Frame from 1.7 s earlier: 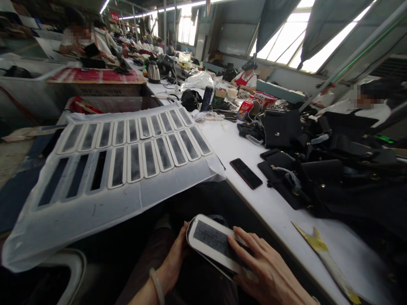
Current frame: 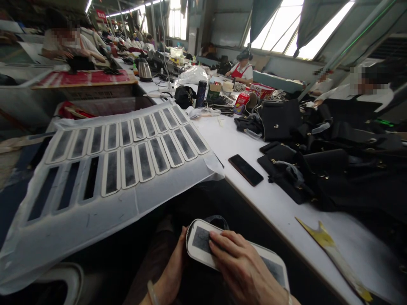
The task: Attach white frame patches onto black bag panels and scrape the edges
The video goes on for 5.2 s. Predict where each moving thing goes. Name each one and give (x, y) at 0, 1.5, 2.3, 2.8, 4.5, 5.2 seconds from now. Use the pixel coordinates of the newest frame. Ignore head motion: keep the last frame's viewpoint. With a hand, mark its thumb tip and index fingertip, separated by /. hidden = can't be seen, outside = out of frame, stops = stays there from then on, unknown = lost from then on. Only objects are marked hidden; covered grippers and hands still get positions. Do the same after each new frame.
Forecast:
black handbag with wrapped handle: (213, 273) (215, 271) (215, 270) (220, 275) (210, 240) (211, 236)
left hand: (186, 228)/(199, 227) (197, 232)/(197, 224) (196, 231)/(196, 224) (198, 229)/(197, 225) (185, 223)/(193, 224) (183, 225)/(194, 226)
right hand: (222, 261)/(209, 250) (217, 237)/(213, 229) (204, 220)/(207, 225) (208, 219)/(214, 220) (197, 245)/(192, 242) (200, 243)/(188, 234)

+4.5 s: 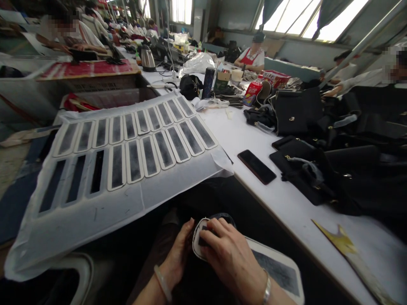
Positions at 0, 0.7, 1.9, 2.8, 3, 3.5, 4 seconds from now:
white-framed oblong patch with dark center: (247, 261) (247, 260) (253, 262) (254, 262) (254, 262) stops
black handbag with wrapped handle: (219, 241) (221, 238) (236, 230) (242, 230) stops
left hand: (193, 221)/(200, 222) (191, 224)/(201, 224) (197, 235)/(200, 227) (202, 233)/(200, 243) (205, 234)/(203, 245) (202, 230)/(200, 231) (205, 229)/(202, 231)
right hand: (206, 247)/(200, 244) (210, 245)/(196, 236) (210, 249)/(204, 239) stops

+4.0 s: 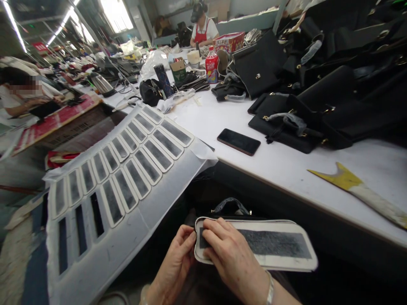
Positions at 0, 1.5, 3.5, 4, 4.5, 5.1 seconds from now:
white-framed oblong patch with dark center: (256, 243) (244, 241) (255, 240) (248, 239) (243, 239) (251, 247)
black handbag with wrapped handle: (235, 213) (217, 213) (255, 213) (248, 215) (242, 214) (264, 269)
left hand: (196, 232)/(197, 233) (195, 228)/(193, 218) (297, 253)/(310, 246) (299, 256)/(322, 257) (295, 258)/(326, 264) (304, 224)/(308, 234)
right hand: (210, 247)/(200, 243) (230, 211)/(234, 216) unknown

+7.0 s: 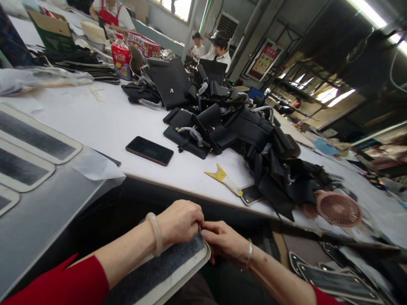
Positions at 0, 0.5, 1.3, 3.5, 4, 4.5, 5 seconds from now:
white-framed oblong patch with dark center: (159, 270) (156, 265) (161, 274) (156, 276) (162, 282) (158, 288) (152, 291)
black handbag with wrapped handle: (181, 286) (176, 282) (158, 250) (152, 241) (159, 251) (144, 256) (138, 252)
left hand: (195, 225)/(203, 230) (190, 224)/(199, 224) outside/(85, 275) (186, 252)/(191, 227) (198, 260)/(196, 234) (194, 264)/(194, 241) (183, 292)/(187, 262)
right hand: (200, 233)/(195, 239) (194, 235)/(194, 238) (205, 228)/(193, 221) (180, 205)/(170, 206) (162, 257)/(177, 215) (169, 243)/(154, 243) (143, 229)/(147, 238)

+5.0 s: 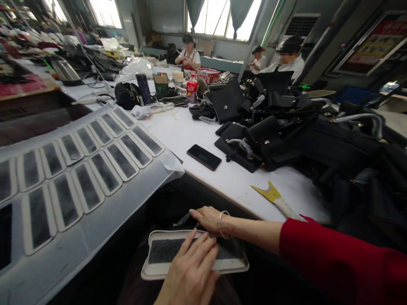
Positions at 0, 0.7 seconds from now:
left hand: (216, 271)/(222, 250) (177, 228)/(179, 221)
right hand: (192, 212)/(193, 222) (186, 220)/(187, 225)

